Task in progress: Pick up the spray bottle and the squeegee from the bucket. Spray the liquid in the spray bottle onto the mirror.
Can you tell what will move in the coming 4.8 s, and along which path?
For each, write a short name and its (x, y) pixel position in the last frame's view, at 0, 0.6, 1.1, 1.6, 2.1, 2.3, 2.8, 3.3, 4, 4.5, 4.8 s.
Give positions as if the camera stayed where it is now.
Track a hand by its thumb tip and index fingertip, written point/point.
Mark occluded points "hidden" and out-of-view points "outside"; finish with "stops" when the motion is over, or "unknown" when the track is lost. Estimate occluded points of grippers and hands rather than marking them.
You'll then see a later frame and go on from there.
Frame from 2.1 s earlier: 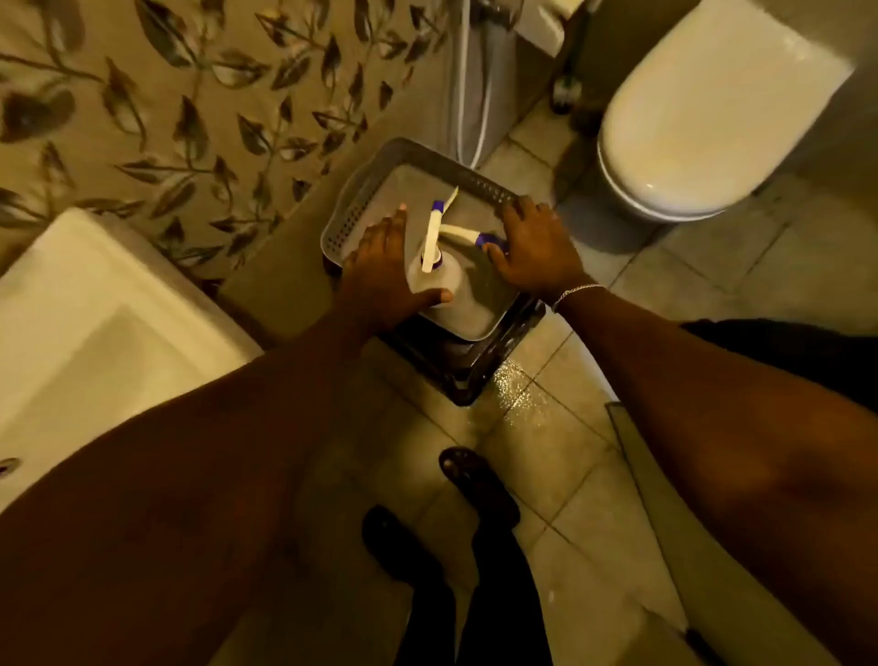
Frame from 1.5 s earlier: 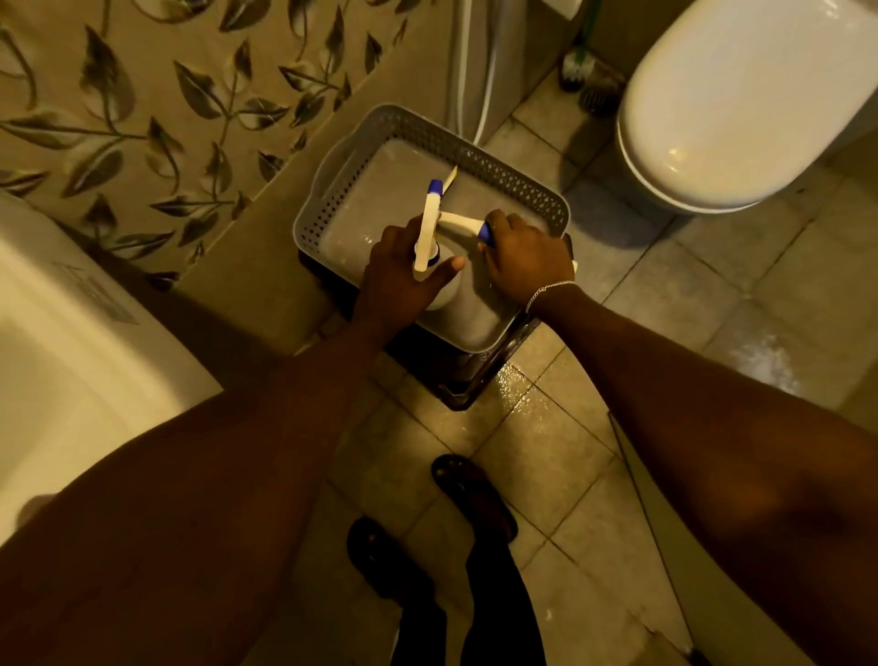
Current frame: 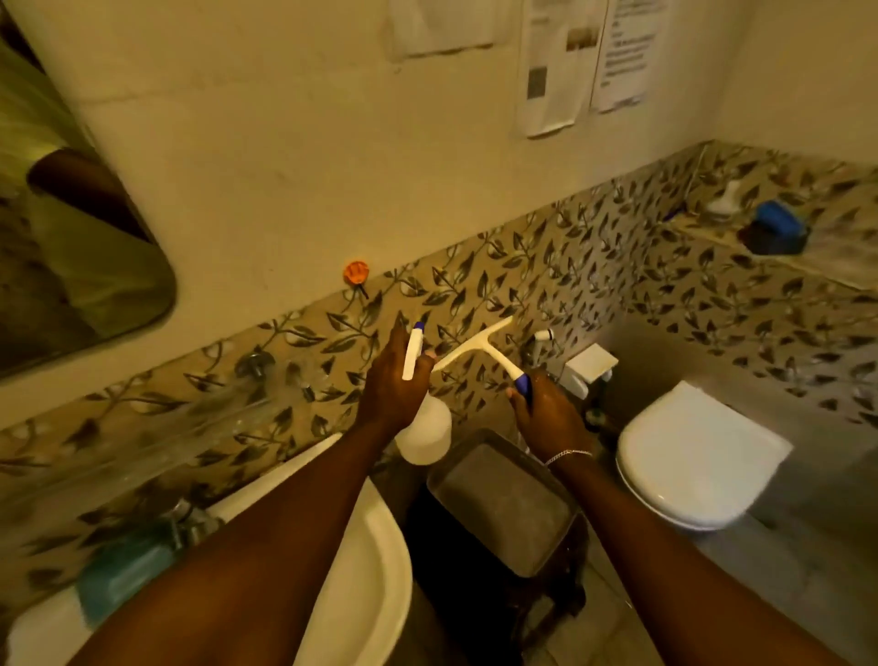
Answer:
white spray bottle: (420, 409) (139, 385) outside outside outside outside outside outside outside (23, 561) outside
white squeegee with blue handle: (502, 361) (349, 212) outside outside (9, 17) (32, 53) (4, 100) (120, 123) (88, 176) (161, 166) outside
left hand: (429, 353)/(417, 352) (108, 259)/(115, 258) outside outside outside outside outside outside outside outside/(24, 422) outside
right hand: (509, 389)/(518, 384) (347, 255)/(367, 264) (6, 108)/(18, 142) outside (36, 72)/(34, 106) (54, 99)/(57, 133) (24, 147)/(28, 177) (138, 165)/(136, 189) (104, 214)/(109, 238) (176, 209)/(165, 222) outside

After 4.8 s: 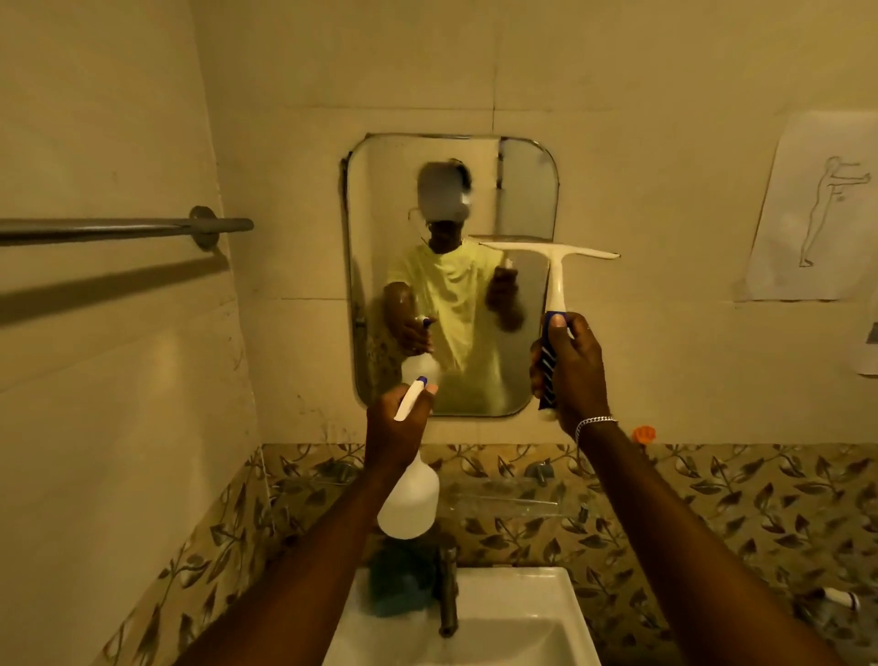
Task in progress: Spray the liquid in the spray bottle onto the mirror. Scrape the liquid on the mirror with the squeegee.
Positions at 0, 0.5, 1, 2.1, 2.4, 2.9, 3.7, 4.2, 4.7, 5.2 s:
white spray bottle: (410, 481) (312, 441) (288, 430) (310, 428) (315, 428) (340, 428) (338, 423) (361, 412) (382, 416) (380, 413)
white squeegee with blue handle: (556, 298) (428, 171) (390, 212) (433, 200) (389, 180) (452, 296) (474, 324) (492, 168) (529, 378) (524, 442)
left hand: (429, 387)/(429, 401) (325, 344)/(333, 355) (298, 339)/(308, 350) (318, 337)/(328, 353) (328, 338)/(337, 354) (354, 343)/(361, 355) (352, 339)/(359, 350) (373, 331)/(379, 344) (396, 337)/(402, 342) (392, 332)/(398, 338)
right hand: (554, 316)/(540, 328) (433, 182)/(422, 196) (391, 225)/(391, 228) (435, 212)/(427, 221) (400, 186)/(403, 201) (457, 316)/(450, 316) (480, 344)/(469, 354) (506, 178)/(506, 204) (533, 394)/(528, 417) (524, 457)/(509, 471)

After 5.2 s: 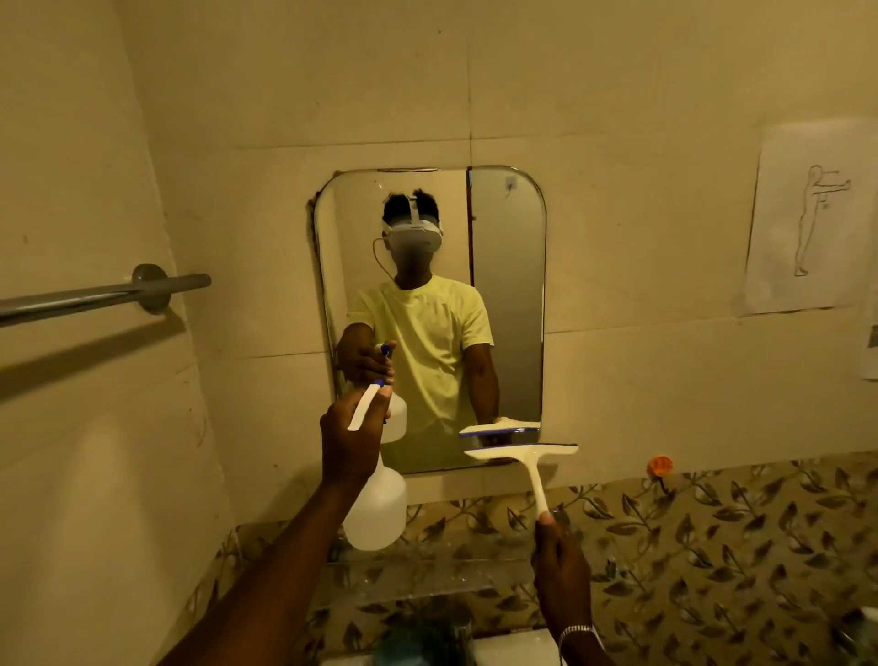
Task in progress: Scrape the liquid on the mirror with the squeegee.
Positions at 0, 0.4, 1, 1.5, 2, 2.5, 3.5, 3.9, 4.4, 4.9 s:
white spray bottle: (376, 488) (386, 394) (460, 419) (430, 446) (434, 462) (483, 489) (446, 573) (413, 523) (396, 442) (391, 463)
white squeegee with blue handle: (540, 497) (546, 500) (556, 509) (541, 521) (535, 535) (566, 547) (575, 528) (555, 297) (519, 202) (516, 453)
left hand: (381, 390)/(388, 396) (375, 293)/(374, 306) (462, 311)/(463, 322) (436, 360)/(426, 357) (440, 355)/(441, 364) (486, 387)/(487, 404) (464, 477)/(463, 488) (427, 425)/(434, 441) (406, 349)/(414, 356) (401, 373)/(410, 379)
right hand: (543, 516)/(527, 533) (551, 520)/(533, 525) (563, 528)/(545, 540) (549, 542)/(527, 561) (542, 559)/(523, 579) (571, 569)/(555, 600) (568, 563)/(555, 561) (557, 316)/(541, 318) (529, 215)/(513, 226) (519, 476)/(510, 487)

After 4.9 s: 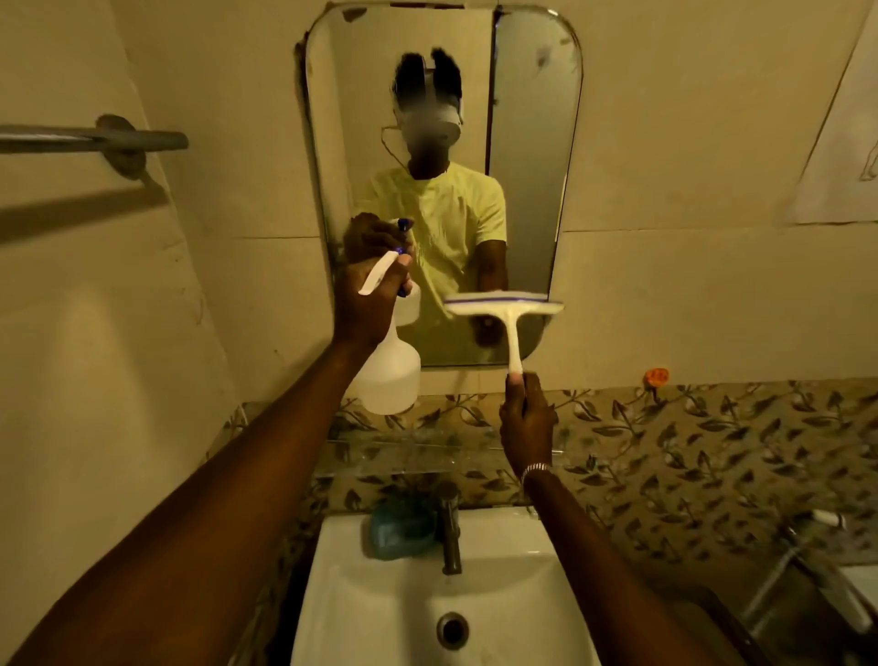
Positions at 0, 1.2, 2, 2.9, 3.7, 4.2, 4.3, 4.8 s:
white spray bottle: (387, 353) (326, 359) (319, 372) (288, 368) (354, 402) (417, 421) (430, 423) (519, 448)
white squeegee with blue handle: (514, 354) (434, 155) (472, 279) (386, 356) (462, 371) (521, 364) (537, 366) (647, 396)
left hand: (400, 262)/(410, 270) (329, 259)/(339, 273) (325, 270)/(338, 289) (291, 268)/(306, 287) (365, 310)/(375, 323) (435, 330)/(441, 350) (451, 334)/(457, 352) (555, 368)/(555, 384)
right hand: (515, 376)/(505, 385) (439, 180)/(430, 184) (471, 297)/(450, 309) (386, 382)/(379, 388) (465, 393)/(452, 406) (525, 387)/(510, 404) (539, 388)/(523, 404) (646, 419)/(623, 429)

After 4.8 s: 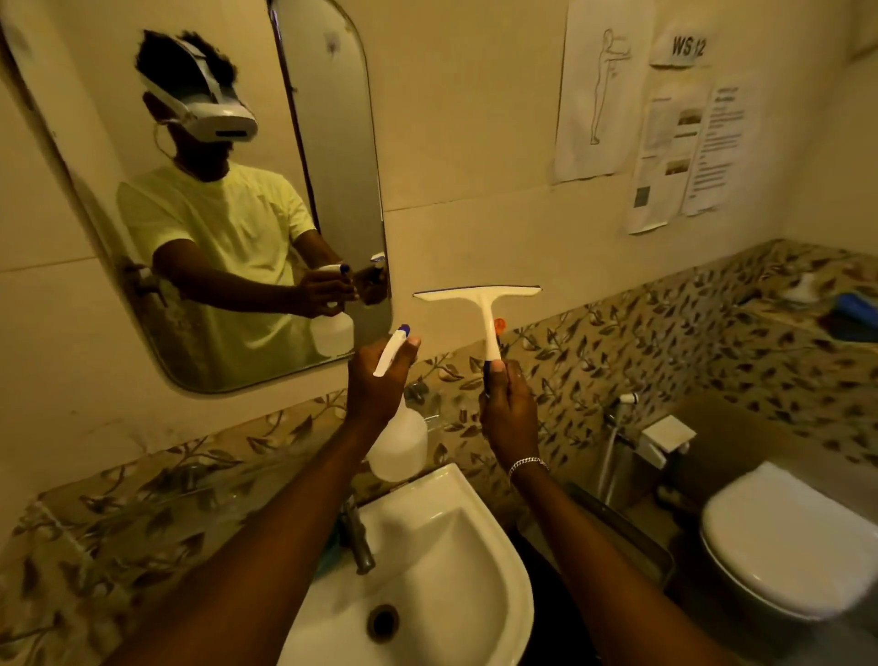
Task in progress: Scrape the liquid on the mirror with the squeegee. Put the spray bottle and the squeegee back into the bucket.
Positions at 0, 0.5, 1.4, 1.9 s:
white spray bottle: (398, 423) (541, 449) (603, 551) (602, 557)
white squeegee with blue handle: (491, 342) (618, 407) (618, 545) (617, 552)
left hand: (411, 339)/(416, 355) (559, 400)/(561, 401) (621, 556)/(599, 525) (614, 574)/(596, 530)
right hand: (494, 362)/(480, 376) (605, 437)/(619, 420) (628, 557)/(628, 545) (628, 566)/(629, 550)

